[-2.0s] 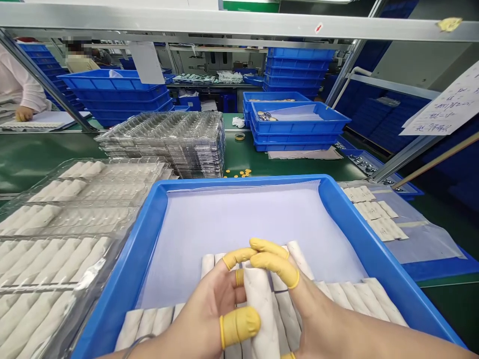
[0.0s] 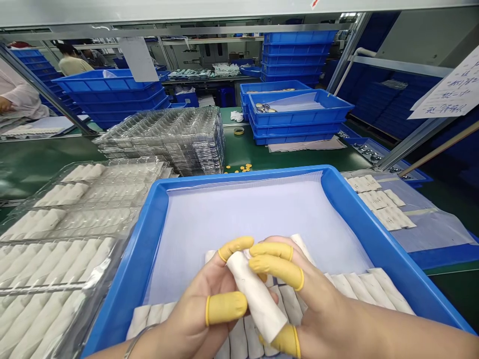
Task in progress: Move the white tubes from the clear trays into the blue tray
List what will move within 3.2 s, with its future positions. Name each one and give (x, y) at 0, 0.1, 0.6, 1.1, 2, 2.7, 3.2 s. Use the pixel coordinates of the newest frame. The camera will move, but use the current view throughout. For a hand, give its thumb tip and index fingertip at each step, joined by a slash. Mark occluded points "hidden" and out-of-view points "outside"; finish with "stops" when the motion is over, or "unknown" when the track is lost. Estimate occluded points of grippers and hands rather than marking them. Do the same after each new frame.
white quilted tube: (257, 296) (260, 295) (273, 301) (265, 304) (262, 305) stops
left hand: (251, 300)/(252, 244) (254, 298)/(256, 258) (266, 354)/(244, 248) (243, 308)/(242, 256) outside/(238, 268) (260, 342)/(241, 266) (250, 317)/(242, 264)
right hand: (266, 323)/(252, 270) (265, 328)/(255, 282) (276, 282)/(249, 279) (272, 338)/(243, 274) (271, 327)/(238, 288) (270, 320)/(236, 270) (270, 313)/(232, 275)

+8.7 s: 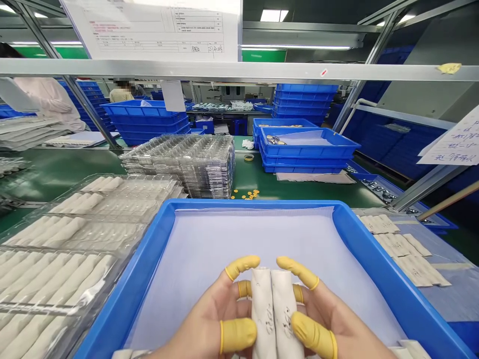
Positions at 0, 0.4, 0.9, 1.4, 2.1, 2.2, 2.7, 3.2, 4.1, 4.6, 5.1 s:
white quilted tube: (263, 314) (263, 316) (263, 323) (263, 326) (264, 327) (264, 327) (264, 331) (265, 326) (264, 328) (269, 344) (270, 350)
white quilted tube: (286, 314) (287, 316) (287, 322) (288, 325) (290, 324) (290, 324) (289, 332) (291, 329) (290, 328) (297, 334) (301, 339)
left hand: (263, 329)/(259, 265) (259, 341)/(262, 272) (261, 308)/(267, 270) (264, 315)/(266, 274) (260, 325)/(260, 271) (257, 322)/(259, 268) (261, 331)/(263, 272) (261, 325)/(261, 271) (264, 321)/(264, 269) (264, 351)/(292, 315) (263, 354)/(298, 326)
right hand: (290, 313)/(278, 263) (296, 324)/(276, 268) (296, 307)/(276, 264) (298, 319)/(274, 267) (302, 322)/(280, 266) (303, 317)/(281, 265) (306, 332)/(279, 269) (308, 325)/(284, 268) (302, 319)/(278, 269) (291, 345)/(284, 303) (291, 349)/(285, 312)

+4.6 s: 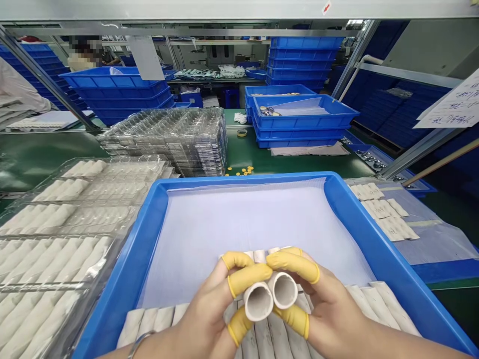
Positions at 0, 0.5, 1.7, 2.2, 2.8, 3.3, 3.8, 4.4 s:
white quilted tube: (258, 298) (260, 302) (250, 280) (253, 291) (251, 287) (252, 286) (253, 289) (251, 286)
white quilted tube: (284, 288) (287, 292) (271, 280) (275, 287) stops
left hand: (255, 303)/(279, 274) (254, 305)/(284, 282) (250, 293)/(242, 235) (257, 306)/(253, 243) (248, 299)/(248, 241) (244, 290)/(245, 239) (245, 279)/(249, 238) (251, 293)/(252, 245)
right hand: (279, 296)/(272, 265) (279, 299)/(273, 273) (275, 290)/(270, 240) (291, 289)/(273, 239) (290, 287)/(275, 237) (290, 277)/(278, 233) (288, 285)/(275, 237) (286, 298)/(271, 245)

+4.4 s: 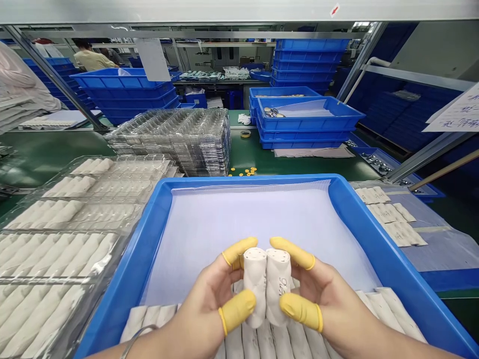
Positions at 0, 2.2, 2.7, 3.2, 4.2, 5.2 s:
white quilted tube: hidden (223, 269) (223, 269) (223, 269) (257, 284) (265, 287)
white quilted tube: hidden hidden hidden (296, 271) (301, 259) (295, 295)

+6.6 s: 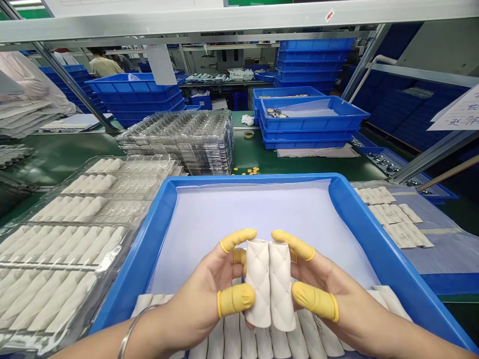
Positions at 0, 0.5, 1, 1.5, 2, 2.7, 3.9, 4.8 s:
white quilted tube: (258, 283) (258, 283) (255, 277) (257, 279) (257, 281) (254, 279) (252, 261) (255, 280)
white quilted tube: (281, 286) (280, 281) (279, 278) (279, 282) (278, 282) (280, 282) (282, 264) (275, 278)
left hand: (254, 293)/(255, 237) (251, 282)/(253, 236) (253, 273)/(254, 230) (255, 279)/(255, 233) (255, 293)/(254, 238) (261, 294)/(267, 252) (253, 275)/(253, 248) (258, 300)/(248, 239)
right hand: (293, 285)/(275, 236) (290, 276)/(280, 234) (292, 277)/(279, 231) (296, 279)/(278, 234) (295, 285)/(277, 237) (277, 297)/(272, 258) (287, 276)/(293, 257) (293, 280)/(279, 233)

